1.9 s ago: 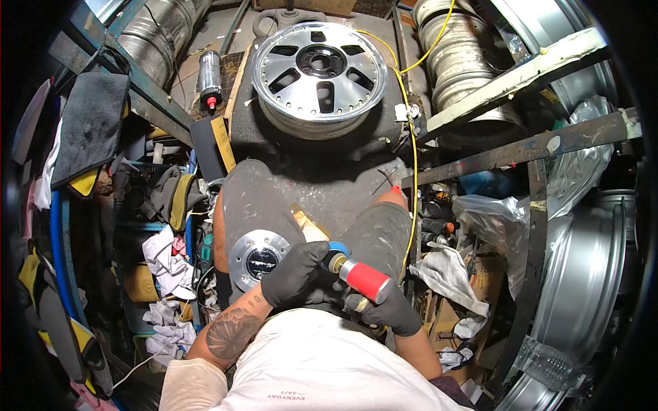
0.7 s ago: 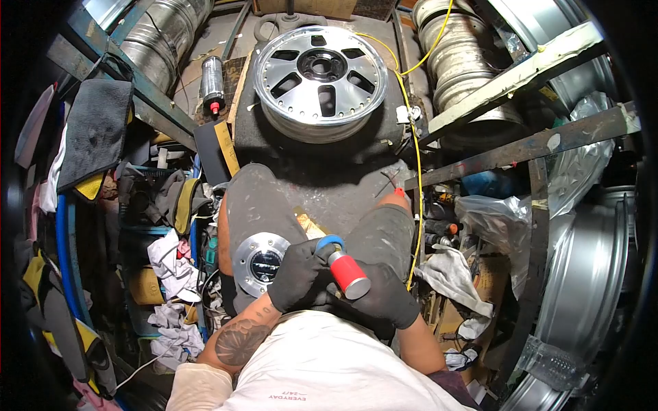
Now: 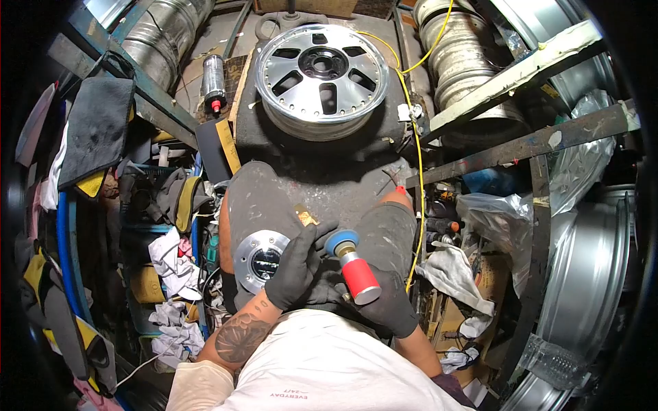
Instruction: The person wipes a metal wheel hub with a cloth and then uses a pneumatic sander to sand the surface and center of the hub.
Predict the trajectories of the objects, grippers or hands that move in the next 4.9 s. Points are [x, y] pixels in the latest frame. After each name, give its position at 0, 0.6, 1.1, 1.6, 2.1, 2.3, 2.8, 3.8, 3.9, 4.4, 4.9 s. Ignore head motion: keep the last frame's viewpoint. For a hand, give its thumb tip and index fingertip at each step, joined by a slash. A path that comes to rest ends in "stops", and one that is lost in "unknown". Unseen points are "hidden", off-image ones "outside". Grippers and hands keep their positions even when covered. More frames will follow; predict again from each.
red pneumatic sander with blue pad: [357, 275] [372, 297] [367, 294] [356, 291] [372, 289] [372, 289] [372, 289] [400, 264] [412, 262] [367, 294] [382, 254]
black bottle with red cap: hidden [124, 247] [137, 243] [136, 249] [205, 230] [206, 224] [205, 211] [197, 209] [208, 204] [226, 209] [219, 197]
left hand: [310, 230]/[332, 223] [196, 213]/[204, 212] [151, 239]/[143, 247] [155, 245]/[138, 236] [166, 240]/[205, 192] [160, 234]/[207, 188] [149, 203]/[208, 171] [147, 222]/[190, 178] [158, 216]/[204, 173] [180, 202]/[229, 179] [178, 191]/[211, 167]
right hand: [340, 294]/[345, 272] [365, 313]/[373, 295] [375, 318]/[374, 293] [363, 276]/[360, 258] [290, 264]/[285, 226] [292, 268]/[288, 234] [282, 275]/[277, 231] [408, 242]/[407, 234] [423, 243]/[414, 236] [358, 262]/[358, 242] [321, 274]/[317, 242]

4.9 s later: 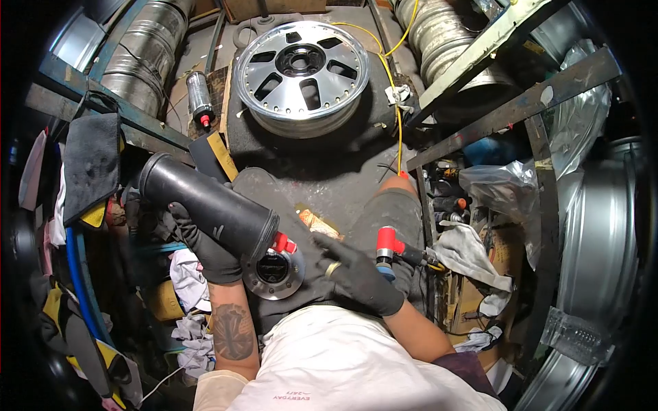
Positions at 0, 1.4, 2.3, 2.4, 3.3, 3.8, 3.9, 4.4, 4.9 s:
round metal hub cap with black center: [272, 269] [272, 269] [268, 268] [265, 267] [266, 270] [265, 271] [261, 272] [262, 265] [257, 268]
black bottle with red cap: [210, 209] [160, 268] [151, 269] stops
left hand: [172, 208]/[200, 181] [135, 271]/[157, 248] [250, 274]/[245, 266] [247, 270]/[243, 263] [247, 264]/[251, 255] [251, 275]/[252, 254] [257, 283]/[254, 253] [251, 284]/[250, 255] [221, 252]/[252, 251]
right hand: [321, 269]/[316, 238] [319, 248]/[302, 234] [319, 270]/[294, 253] [317, 266]/[293, 245] [291, 260]/[267, 239] [293, 263]/[269, 239] [276, 271]/[252, 246] [270, 296]/[244, 282] [274, 289]/[245, 275]

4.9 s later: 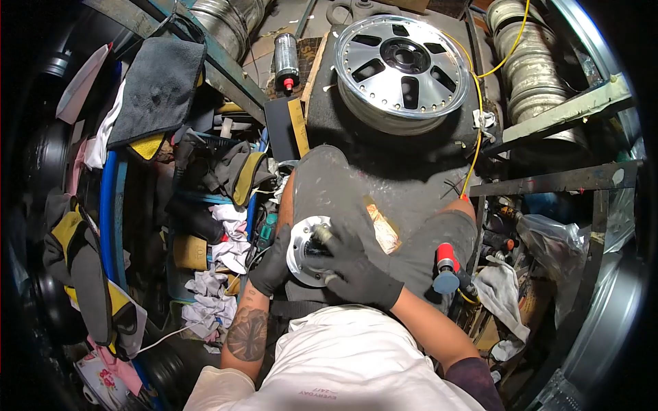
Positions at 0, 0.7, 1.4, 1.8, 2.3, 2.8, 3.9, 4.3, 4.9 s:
right hand: [331, 278]/[305, 256] [324, 271]/[298, 252] [322, 281]/[300, 259] [329, 275]/[303, 250] [340, 248]/[322, 230] [351, 252]/[335, 236] [340, 245]/[328, 230] [336, 245]/[326, 230] [341, 244]/[332, 233]

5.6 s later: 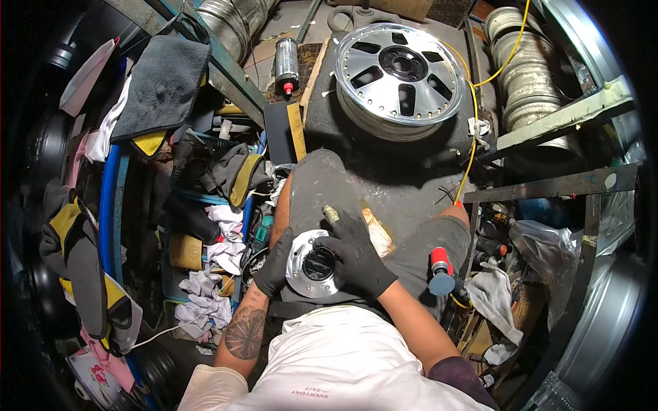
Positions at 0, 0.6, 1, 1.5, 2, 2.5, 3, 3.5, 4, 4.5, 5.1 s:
right hand: [332, 256]/[322, 242] [328, 247]/[318, 231] [328, 253]/[314, 234] [332, 253]/[320, 236] [339, 249]/[334, 232] [350, 269]/[335, 259] [333, 295]/[309, 282] [340, 300]/[318, 290] [354, 296]/[339, 280] [348, 299]/[339, 282] [346, 293]/[342, 280]

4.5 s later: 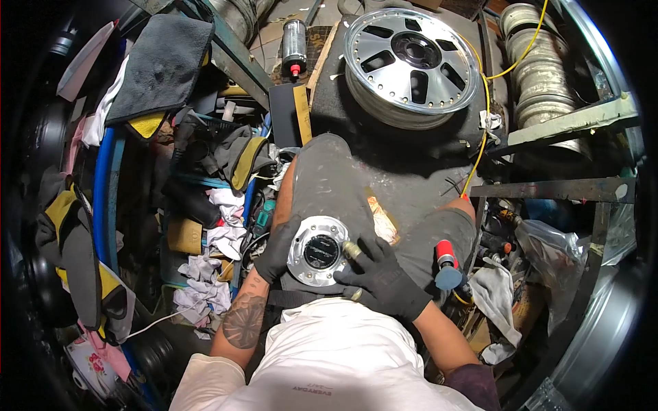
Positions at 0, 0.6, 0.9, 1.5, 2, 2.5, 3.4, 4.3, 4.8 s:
left hand: [295, 218]/[313, 223] [297, 218]/[315, 228] [298, 220]/[312, 226] [295, 215]/[314, 222] [302, 223]/[311, 218] [298, 219]/[313, 219] [275, 201]/[317, 209] [275, 204]/[318, 215] [281, 205]/[317, 216]
right hand: [350, 291]/[342, 273] [348, 285]/[344, 271] [349, 286]/[343, 273] [352, 290]/[342, 272] [352, 266]/[346, 243] [354, 254]/[350, 226] [311, 267]/[297, 239] [321, 248]/[318, 218] [323, 285]/[308, 260]

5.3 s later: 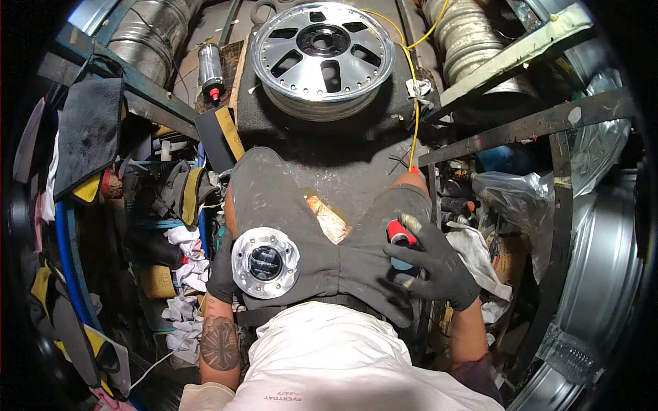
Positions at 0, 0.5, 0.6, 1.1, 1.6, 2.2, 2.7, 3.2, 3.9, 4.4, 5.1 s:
red pneumatic sander with blue pad: [400, 237] [408, 221] [411, 218] [404, 249] [344, 246] [344, 242] [339, 247] [349, 231] [391, 239] [369, 226] [340, 234]
round metal hub cap with black center: [264, 263] [271, 233] [281, 229] [313, 226] [322, 236] [324, 234] [324, 233] [330, 234] [351, 232] [348, 233] [361, 228]
left hand: [226, 229]/[259, 229] [224, 223]/[256, 207] [232, 219]/[270, 203] [280, 210]/[319, 200] [296, 223]/[326, 212] [296, 218]/[328, 212] [293, 218]/[325, 211] [311, 235]/[332, 217] [350, 242]/[353, 224] [351, 243]/[355, 227] [347, 247]/[348, 233]
right hand: [403, 275]/[389, 246] [405, 240]/[430, 219] [405, 239]/[428, 222] [400, 279]/[411, 252] [355, 269]/[341, 264] [353, 265]/[340, 263] [350, 267]/[339, 266] [366, 248]/[346, 251] [406, 263]/[388, 255] [384, 247]/[368, 250] [356, 257]/[347, 252]

